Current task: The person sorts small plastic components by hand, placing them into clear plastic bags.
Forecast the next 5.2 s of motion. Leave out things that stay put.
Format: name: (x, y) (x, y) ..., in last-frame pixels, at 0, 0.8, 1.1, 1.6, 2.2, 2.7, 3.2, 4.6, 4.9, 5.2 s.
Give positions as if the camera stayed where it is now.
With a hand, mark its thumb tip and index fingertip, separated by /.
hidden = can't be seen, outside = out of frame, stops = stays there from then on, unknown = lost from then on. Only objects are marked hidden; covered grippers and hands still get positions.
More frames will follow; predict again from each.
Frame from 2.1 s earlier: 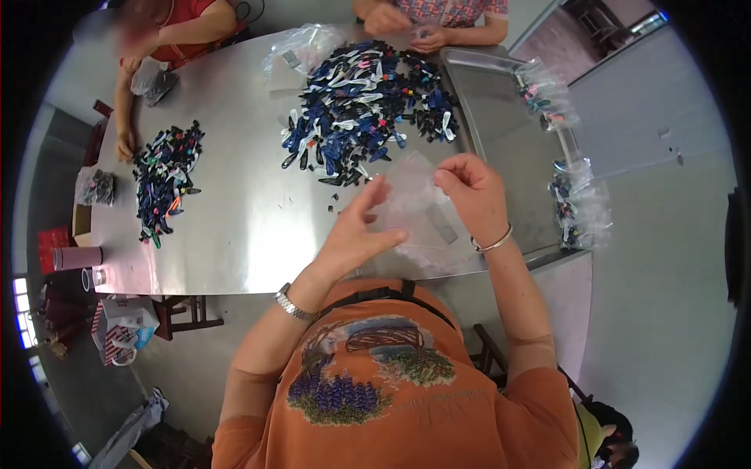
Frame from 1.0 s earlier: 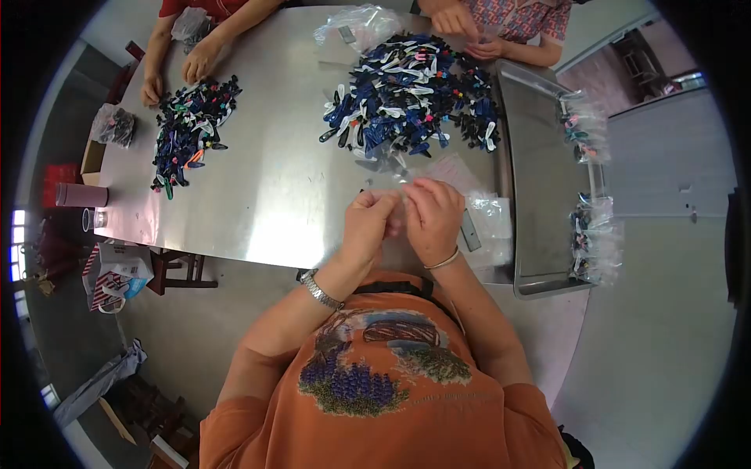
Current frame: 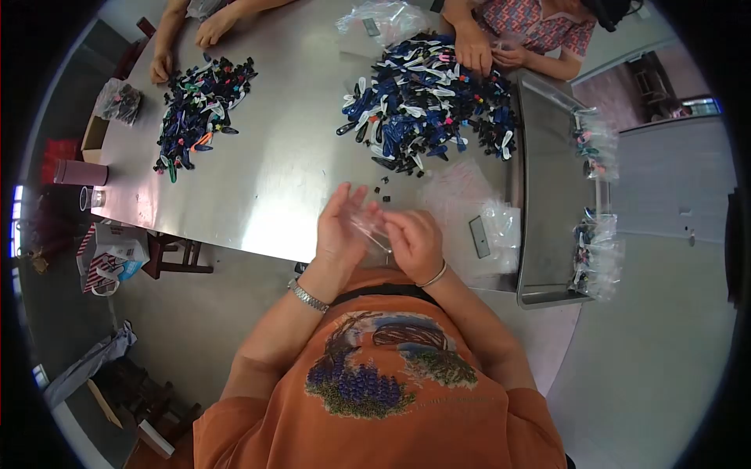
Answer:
clear plastic bag: (367, 225) (352, 224) (349, 221) (347, 206) (348, 210) (342, 217) (345, 216) (340, 216) (334, 216) (329, 217)
white snap hair clip: hidden (400, 170) (401, 174) (393, 189) (346, 205) (329, 213) (331, 213) (330, 209) (321, 213) (316, 215)
black snap hair clip: hidden (382, 165) (382, 165) (382, 165) (382, 165) (373, 166) (372, 175) (328, 213) (321, 217) (316, 219)
left hand: (344, 188)/(348, 189) (328, 189)/(337, 188) (325, 189)/(334, 187) (319, 173)/(326, 172) (318, 181)/(332, 177) (308, 192)/(320, 188) (311, 190)/(323, 187) (315, 188)/(325, 187) (303, 193)/(314, 190) (298, 196)/(308, 192)
right hand: (390, 228)/(389, 216) (404, 174)/(406, 165) (405, 179)/(406, 170) (399, 193)/(404, 185) (367, 212)/(371, 202) (376, 176)/(382, 169) (384, 175)/(382, 173) (371, 227)/(372, 222) (382, 199)/(383, 185) (361, 201)/(366, 188)

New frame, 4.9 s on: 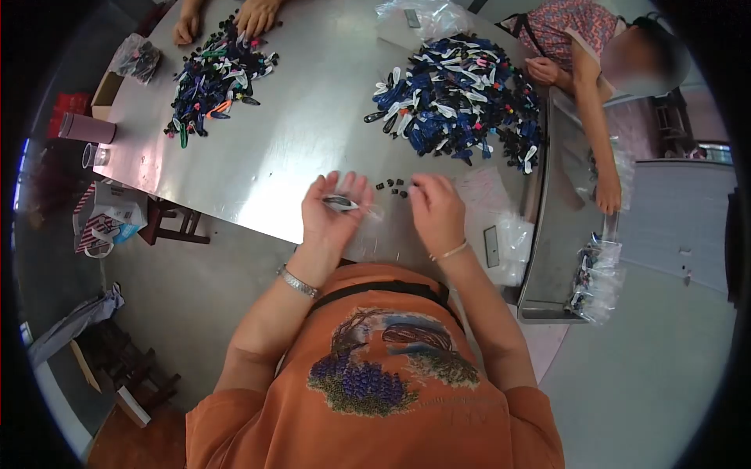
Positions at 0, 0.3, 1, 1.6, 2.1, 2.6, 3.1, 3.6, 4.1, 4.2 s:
clear plastic bag: (352, 205) (347, 206) (349, 208) (376, 221) (401, 229) (413, 232) (473, 211) (582, 296) (589, 303) (589, 304)
white snap hair clip: (339, 200) (334, 202) (343, 202) (357, 212) (390, 222) (393, 228) (460, 219) hidden hidden hidden
black snap hair clip: (338, 205) (332, 206) (342, 207) (359, 215) (394, 226) (397, 229) hidden hidden hidden hidden
bunch of small black claw clips: (393, 186) (382, 186) (362, 217) (370, 214) (402, 230) (399, 231) (463, 213) (575, 298) hidden hidden
left hand: (322, 178)/(335, 176) (317, 180)/(328, 178) (329, 179)/(341, 178) (346, 191)/(362, 183) (373, 201)/(393, 194) (391, 215)/(398, 204) (388, 203)/(395, 202) (380, 207)/(385, 206) stops
right hand: (406, 196)/(409, 182) (382, 194)/(389, 182) (367, 222)/(367, 209) (412, 230)/(414, 216) (425, 247)/(427, 219) (439, 240)/(441, 215) (471, 236)/(486, 210) (588, 303)/(594, 292) (570, 295)/(573, 293) (572, 297)/(573, 295)

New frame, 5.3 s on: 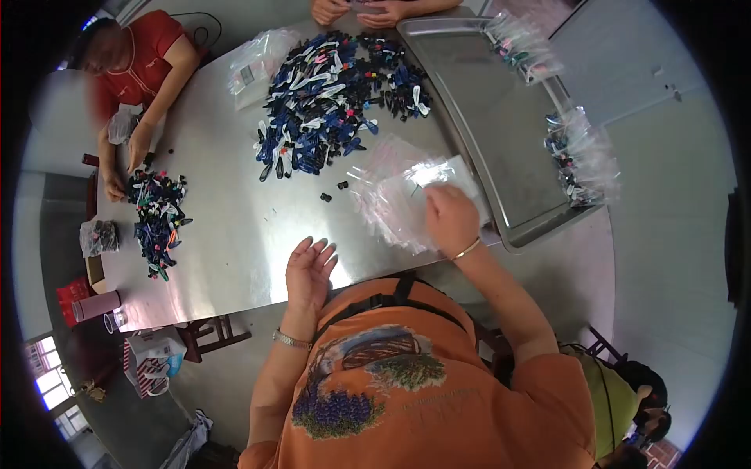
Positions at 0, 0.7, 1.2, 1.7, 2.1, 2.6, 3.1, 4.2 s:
clear plastic bag: hidden (441, 183) (276, 235) (207, 222) (229, 234) (257, 207) (277, 230) (290, 251)
left hand: (310, 247)/(311, 239) (301, 255)/(307, 247) (232, 232)/(248, 208) (211, 217)/(214, 223) (224, 216)/(225, 224) (228, 220)/(251, 228) (256, 217)/(261, 218) (261, 225)/(266, 223)
right hand: (430, 200)/(430, 192) (462, 175)/(466, 169) (284, 224)/(285, 198) (209, 251)/(199, 230) (241, 244)/(232, 230) (275, 219)/(276, 212) (286, 239)/(290, 224) (312, 218)/(309, 206)

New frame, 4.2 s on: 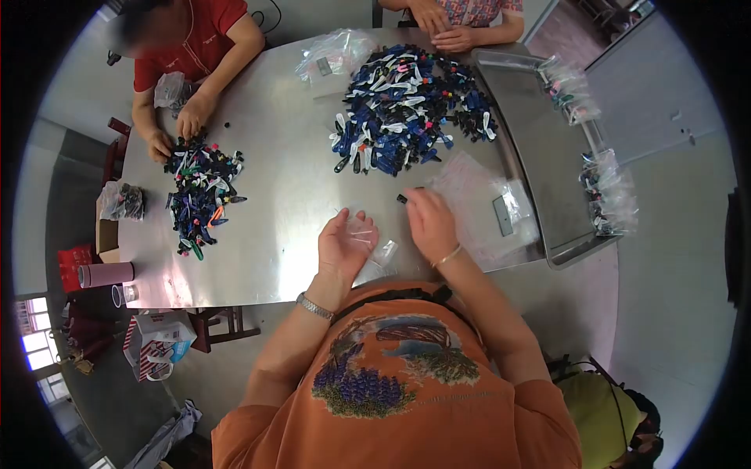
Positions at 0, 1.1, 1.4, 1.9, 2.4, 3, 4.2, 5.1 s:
clear plastic bag: (371, 243) (365, 244) (363, 242) (358, 240) (354, 238) (342, 219) (343, 224) (336, 229)
dark blue snap hair clip: hidden hidden hidden hidden (375, 166) (365, 202) (327, 221) (319, 227)
left hand: (345, 213)/(350, 212) (339, 213)/(343, 212) (336, 212)/(340, 210) (332, 212)/(336, 210) (328, 211)/(331, 209) (307, 202)/(314, 198) (311, 214)/(318, 210) (308, 215)/(312, 212)
right hand: (403, 214)/(402, 202) (386, 172)/(387, 170) (385, 168)/(385, 166) (379, 172)/(378, 162) (380, 171)/(378, 160) (373, 208)/(372, 201) (366, 211)/(365, 205) (349, 198)/(346, 191)

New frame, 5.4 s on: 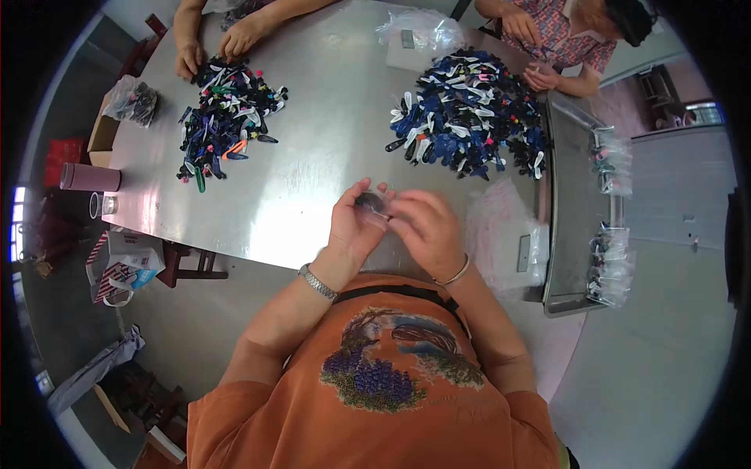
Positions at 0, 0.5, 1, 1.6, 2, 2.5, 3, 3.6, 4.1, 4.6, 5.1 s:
clear plastic bag: (377, 210) (379, 213) (381, 210) (425, 218) (494, 216) (599, 272) hidden hidden hidden hidden hidden
clear plastic bag: hidden hidden hidden hidden hidden hidden hidden hidden (543, 245) (558, 252) (533, 230)
dark blue snap hair clip: (370, 202) (378, 209) (376, 204) (407, 217) (484, 216) (593, 269) hidden hidden hidden hidden hidden
left hand: (363, 183)/(370, 182) (373, 191)/(384, 189) (358, 188)/(378, 185) (405, 206)/(410, 197) (415, 206)/(415, 198) (403, 216)/(406, 207) (404, 215)/(407, 207) (400, 217)/(404, 209) (399, 216)/(403, 208) (399, 215)/(403, 208) (517, 230)/(510, 195)
right hand: (399, 217)/(399, 205) (384, 213)/(386, 207) (411, 226)/(417, 204) (457, 220)/(465, 197) (497, 228)/(500, 221) (602, 273)/(606, 270) (572, 270)/(576, 265) (539, 242)/(539, 243) (551, 257)/(553, 251) (581, 255)/(583, 251) (560, 234)/(557, 226)

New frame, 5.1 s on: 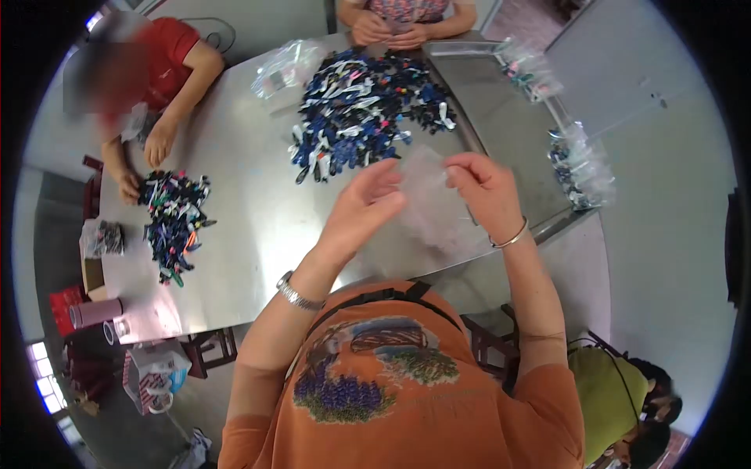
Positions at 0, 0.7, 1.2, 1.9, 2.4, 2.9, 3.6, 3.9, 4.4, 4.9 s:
clear plastic bag: (425, 179) (376, 190) (361, 216) (329, 224) (324, 234) (317, 240) (312, 245) (306, 231) (305, 241) (317, 240)
white and blue snap hair clips: hidden hidden hidden hidden hidden hidden (336, 171) (330, 200) (308, 238) (308, 237)
left hand: (396, 190)/(386, 163) (382, 205)/(376, 206) (329, 224)/(352, 234) (310, 216)/(321, 204) (298, 215)/(315, 205) (283, 220)/(291, 216) (281, 222)/(290, 218) (272, 215)/(281, 210) (281, 218)/(291, 216) (288, 227)/(300, 223)
right hand: (454, 167)/(450, 161) (392, 189)/(389, 163) (381, 213)/(379, 207) (347, 251)/(337, 241) (342, 259)/(327, 246) (339, 207)/(334, 198) (340, 177)/(340, 170) (336, 203)/(333, 197) (325, 247)/(316, 243) (316, 188)/(312, 181)

